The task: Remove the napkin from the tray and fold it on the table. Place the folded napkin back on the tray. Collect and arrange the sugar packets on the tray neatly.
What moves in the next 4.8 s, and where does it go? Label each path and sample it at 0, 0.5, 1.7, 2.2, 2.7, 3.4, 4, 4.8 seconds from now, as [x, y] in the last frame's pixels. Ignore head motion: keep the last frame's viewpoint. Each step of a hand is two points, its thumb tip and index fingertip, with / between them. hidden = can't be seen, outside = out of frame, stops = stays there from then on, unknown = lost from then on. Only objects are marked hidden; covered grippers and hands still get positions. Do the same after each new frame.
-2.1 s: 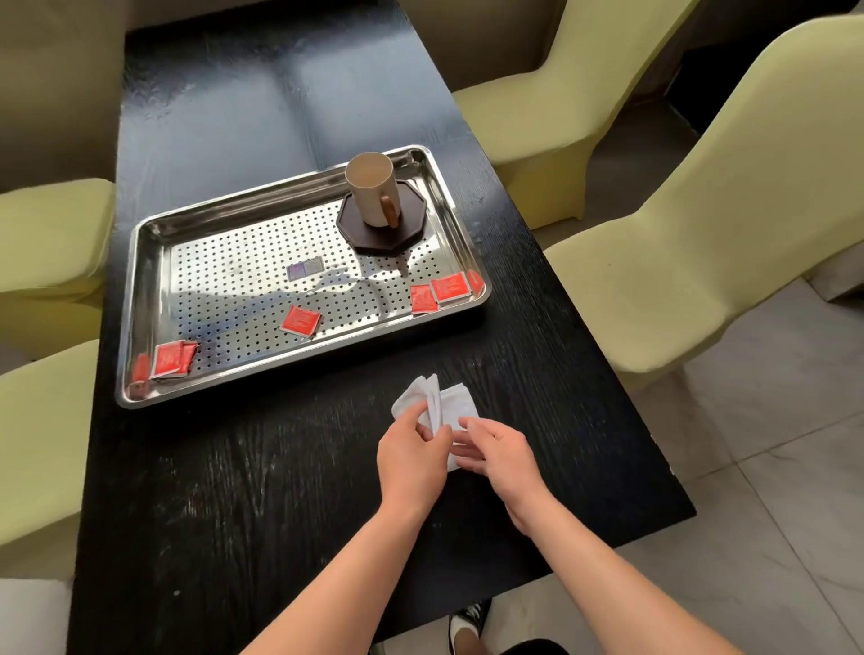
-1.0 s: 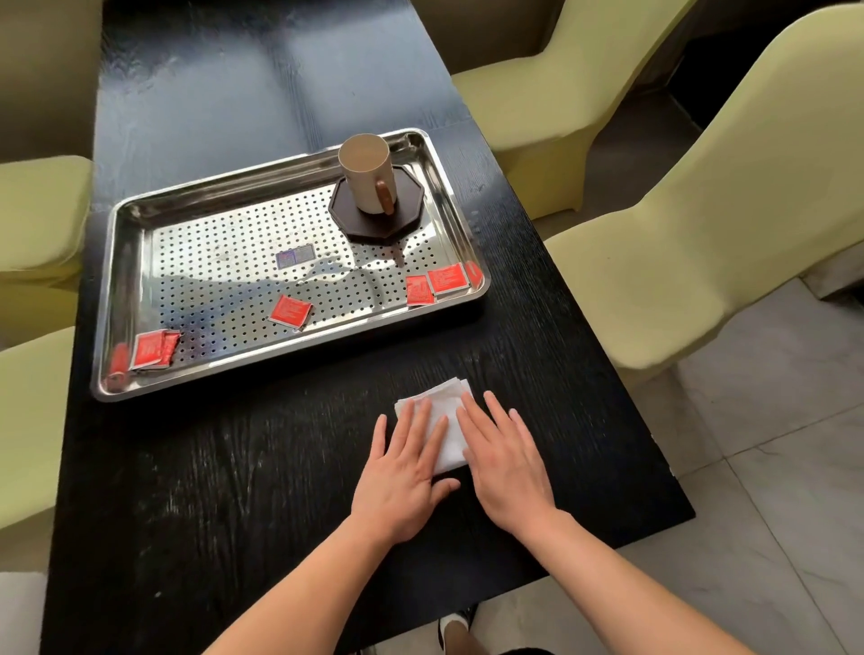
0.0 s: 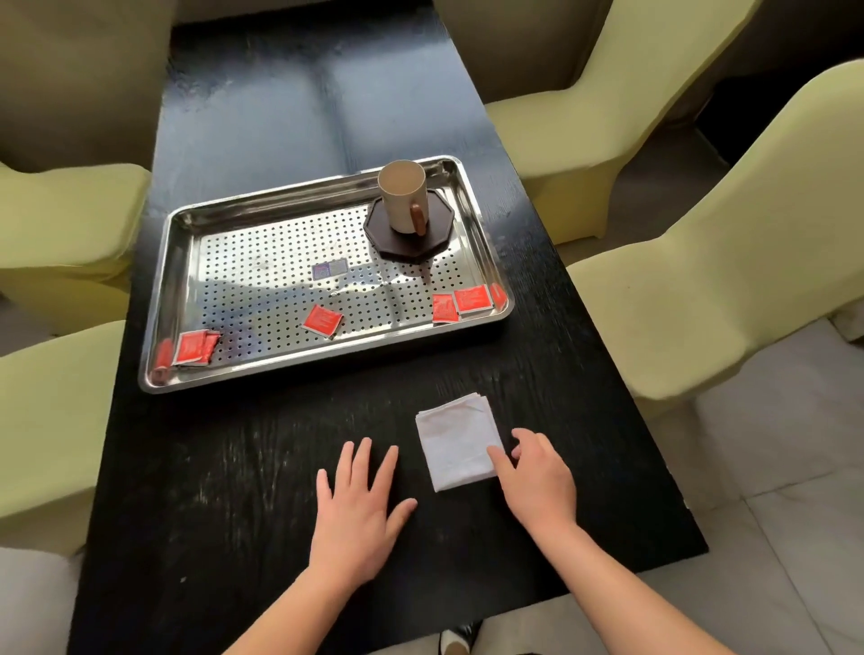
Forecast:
white cloth napkin: [459, 442] [459, 442] [232, 255] [258, 343] stops
perforated steel tray: [324, 273] [324, 273] [324, 273] [324, 273] [324, 273] [327, 269] [333, 293] [335, 360]
left hand: [409, 496]/[388, 445] [277, 476]/[248, 441] [258, 432]/[242, 426] [258, 431]/[245, 428] [228, 429]/[213, 408] [245, 366]/[251, 357] [243, 411]/[252, 402] [242, 513]/[256, 495]
right hand: [492, 445]/[515, 429] [477, 461]/[490, 461] [255, 240]/[253, 230] [290, 247]/[281, 231] [412, 319]/[408, 310] [401, 338]/[408, 332] [415, 372]/[419, 360] [428, 450]/[433, 433]

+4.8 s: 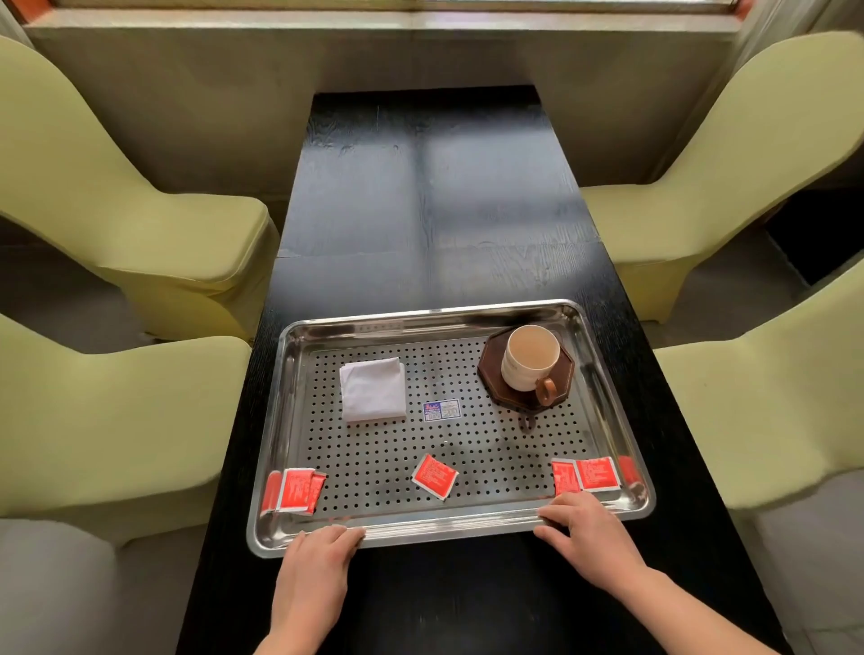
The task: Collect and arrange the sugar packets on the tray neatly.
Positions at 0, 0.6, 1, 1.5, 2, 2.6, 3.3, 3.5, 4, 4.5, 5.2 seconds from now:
stack of red sugar packets: [301, 490] [303, 487] [324, 482] [408, 487] [429, 480] [408, 497] [426, 488] [425, 489] [421, 488] [415, 497] [408, 483]
bunch of red sugar packets: [586, 474] [580, 478] [563, 474] [496, 483] [467, 486] [433, 500] [451, 483] [447, 501] [444, 498] [442, 498] [432, 498]
left hand: [351, 554]/[364, 538] [303, 504]/[294, 473] [340, 505]/[331, 473] [413, 517]/[420, 475] [428, 502]/[429, 475] [410, 514]/[420, 492] [422, 488]/[414, 469] [427, 486]/[417, 468] [422, 488]/[425, 459] [407, 486]/[406, 480] [400, 490]/[396, 491]
right hand: [532, 527]/[532, 509] [587, 470]/[601, 442] [554, 485]/[560, 455] [515, 495]/[504, 460] [472, 486]/[474, 474] [430, 484]/[421, 451] [454, 486]/[450, 483] [457, 504]/[451, 497] [436, 517]/[437, 500] [443, 506]/[436, 487] [435, 501]/[430, 494]

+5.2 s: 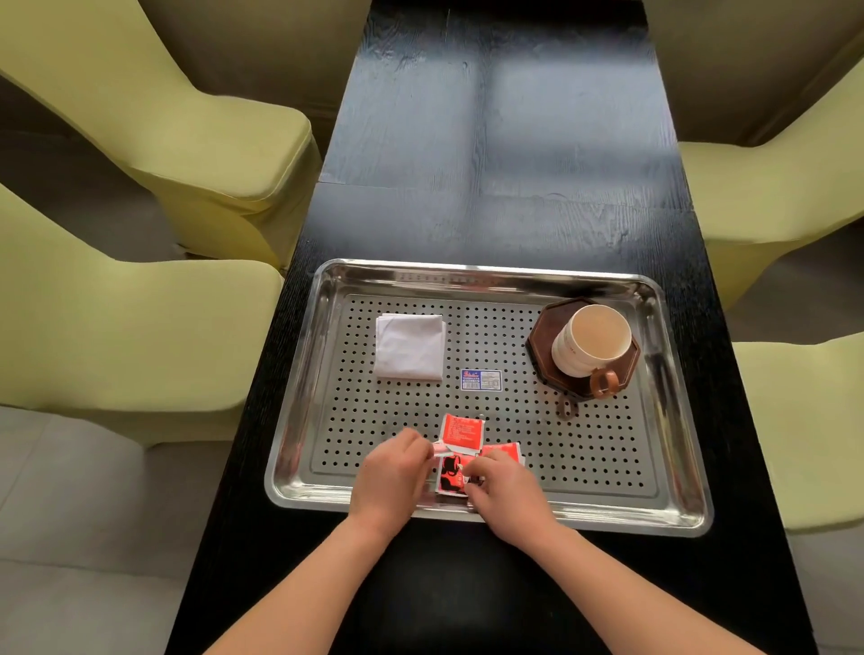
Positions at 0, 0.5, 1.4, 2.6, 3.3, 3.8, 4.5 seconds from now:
bunch of red sugar packets: [462, 474] [463, 472] [465, 479] [482, 473] [480, 472] stops
left hand: [430, 462]/[426, 463] [433, 476]/[446, 451] [431, 488]/[439, 465] [451, 500]/[450, 474] [451, 503]/[450, 476] [452, 502]/[453, 476] [451, 494]/[452, 464]
right hand: [464, 478]/[459, 469] [469, 428]/[466, 408] [480, 470]/[466, 469] [497, 463]/[508, 442] [539, 449]/[538, 452] [473, 466]/[477, 454] [466, 469]/[478, 441]

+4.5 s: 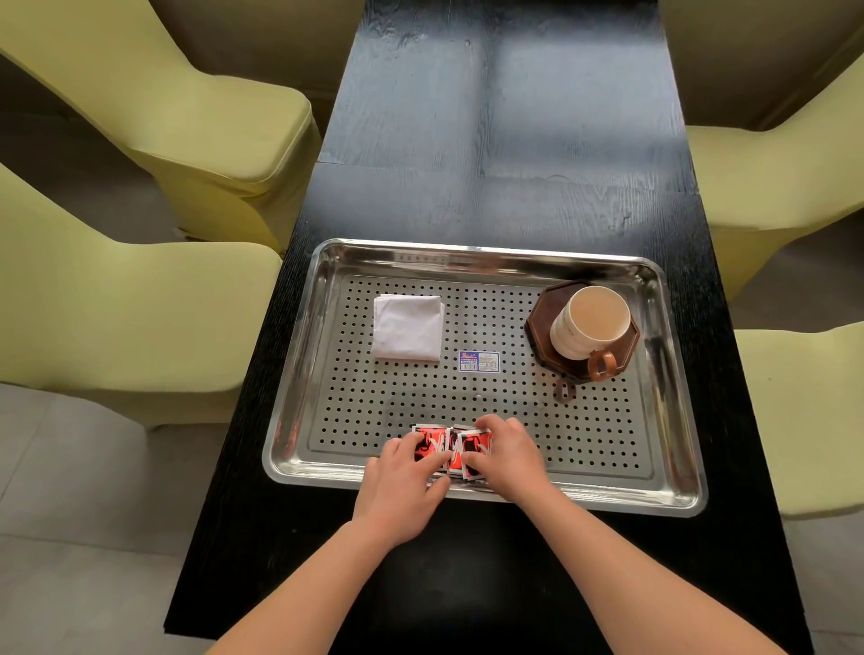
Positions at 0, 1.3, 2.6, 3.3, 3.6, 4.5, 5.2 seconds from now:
left hand: [447, 472]/[448, 444] [430, 449]/[427, 409] [447, 463]/[447, 454] [428, 441]/[431, 416] stops

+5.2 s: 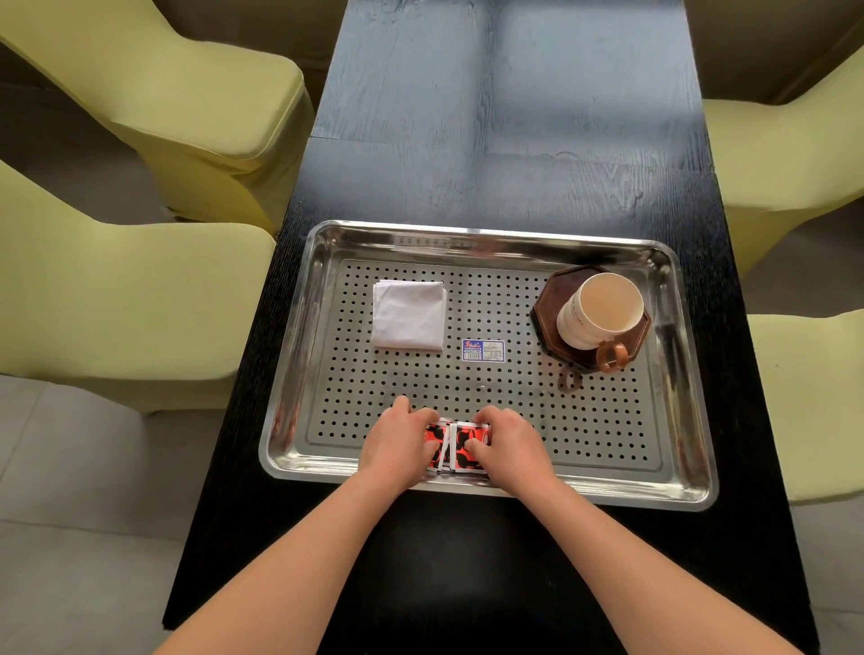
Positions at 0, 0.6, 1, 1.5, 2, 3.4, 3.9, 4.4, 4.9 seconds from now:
left hand: [436, 433]/[437, 407] [439, 431]/[429, 409] [437, 429]/[429, 409] [437, 432]/[432, 408] [423, 435]/[430, 407] [408, 437]/[413, 399] [417, 444]/[415, 404] stops
right hand: [467, 435]/[474, 417] [467, 436]/[475, 419] [466, 437]/[474, 418] [461, 438]/[468, 418] [470, 440]/[479, 419] [483, 427]/[486, 412] [495, 428]/[490, 413] [496, 439]/[493, 434] [495, 442]/[487, 426]

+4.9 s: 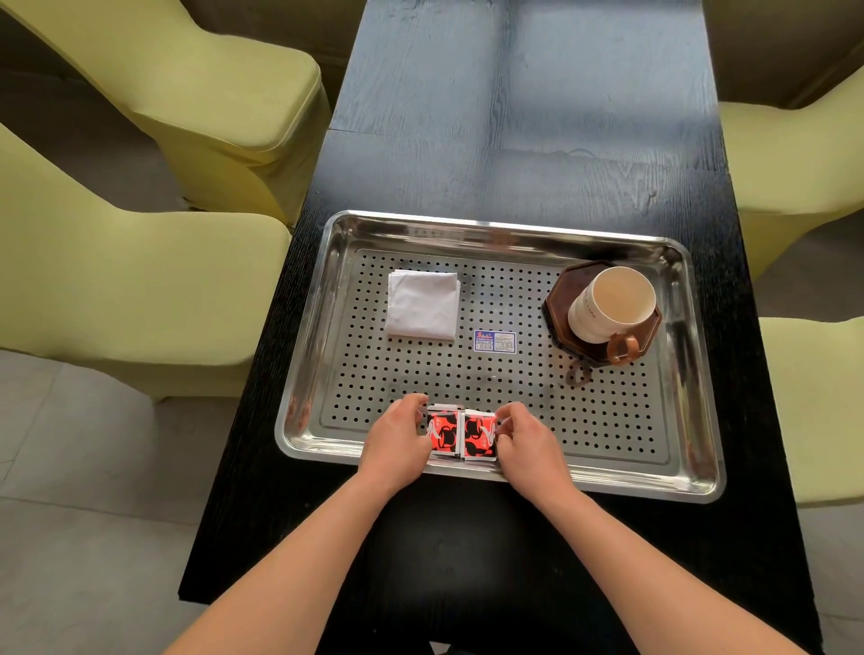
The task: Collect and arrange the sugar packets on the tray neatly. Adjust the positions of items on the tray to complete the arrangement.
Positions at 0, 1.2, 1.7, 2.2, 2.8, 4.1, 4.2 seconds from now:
white cloth napkin: [423, 305] [423, 305] [394, 305] [375, 269] stops
left hand: [426, 432]/[424, 390] [397, 402]/[373, 353] [398, 403]/[372, 352] [400, 403]/[372, 352] [399, 403]/[372, 351] [393, 386]/[379, 353] [399, 383]/[387, 352]
right hand: [505, 431]/[497, 414] [449, 323]/[464, 304] [433, 301]/[428, 309] [416, 262]/[409, 276] [367, 283]/[377, 259] [457, 329]/[464, 306] [485, 342]/[493, 323]

